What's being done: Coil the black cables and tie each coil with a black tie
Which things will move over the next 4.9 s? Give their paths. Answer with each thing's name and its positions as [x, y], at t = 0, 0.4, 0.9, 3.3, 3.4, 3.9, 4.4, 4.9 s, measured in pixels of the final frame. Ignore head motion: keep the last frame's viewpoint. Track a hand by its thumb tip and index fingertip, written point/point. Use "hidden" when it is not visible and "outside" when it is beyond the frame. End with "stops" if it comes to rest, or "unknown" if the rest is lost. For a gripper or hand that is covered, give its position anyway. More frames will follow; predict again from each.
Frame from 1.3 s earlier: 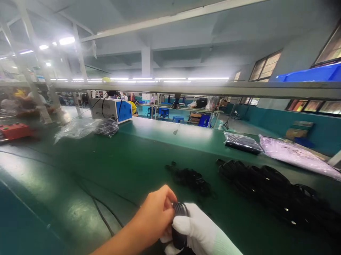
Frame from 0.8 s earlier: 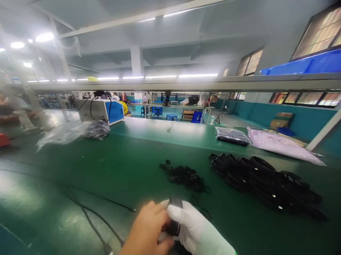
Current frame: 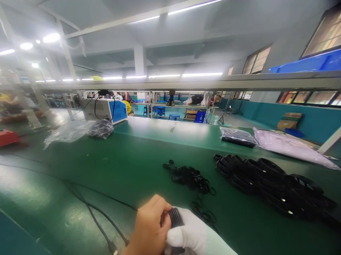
black cable: [176, 228] [184, 221] [212, 206] [204, 227] [205, 225] [192, 223] [185, 220] [185, 216]
left hand: [162, 214]/[170, 214] [163, 201]/[166, 202] [172, 215]/[178, 216] [181, 232]/[180, 240] [182, 216]/[181, 221] [176, 209]/[191, 207] [173, 205]/[183, 203] [173, 203]/[182, 198]
right hand: [169, 242]/[162, 231] [180, 216]/[169, 211] [207, 194]/[199, 191] [194, 245]/[187, 219] [200, 249]/[187, 215] [198, 203]/[181, 214] [192, 205]/[175, 211] [191, 197]/[175, 207]

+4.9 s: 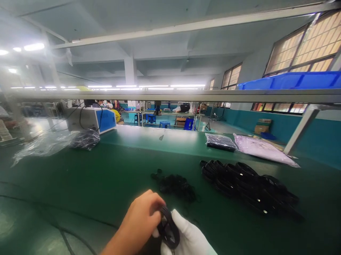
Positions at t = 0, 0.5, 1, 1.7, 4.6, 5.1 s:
black cable: [168, 227] [166, 224] [162, 227] [161, 231] hidden hidden
black cable: [66, 242] [66, 242] [66, 242] [66, 242] [44, 222] [55, 235]
left hand: [157, 214]/[165, 208] [159, 204]/[160, 212] [164, 226]/[159, 230] [151, 220]/[164, 217] [58, 213]/[63, 214] [63, 230]/[70, 226]
right hand: [174, 206]/[158, 219] [165, 230]/[161, 206] [162, 243]/[156, 222] [159, 247]/[152, 223] unknown

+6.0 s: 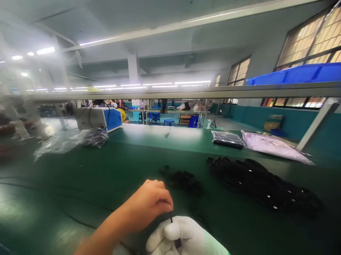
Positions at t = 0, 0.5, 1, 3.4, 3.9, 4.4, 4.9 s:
black cable: [172, 222] [205, 200] [181, 223] [176, 224] [181, 218] [171, 227] [187, 207]
left hand: [170, 206]/[171, 215] [162, 207]/[166, 213] [173, 209]/[168, 211] [168, 214]/[171, 223] [170, 238]/[164, 247] [166, 215]/[166, 221] [164, 226]/[166, 234]
right hand: [169, 231]/[150, 248] [211, 184]/[197, 180] unknown

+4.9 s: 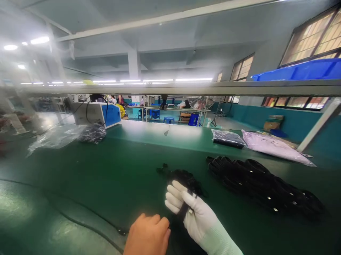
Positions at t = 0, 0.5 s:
black cable: [184, 208] [171, 225]
left hand: [160, 226]/[162, 234] [167, 227]/[163, 222]
right hand: [184, 189]/[176, 183] [165, 237]/[158, 236]

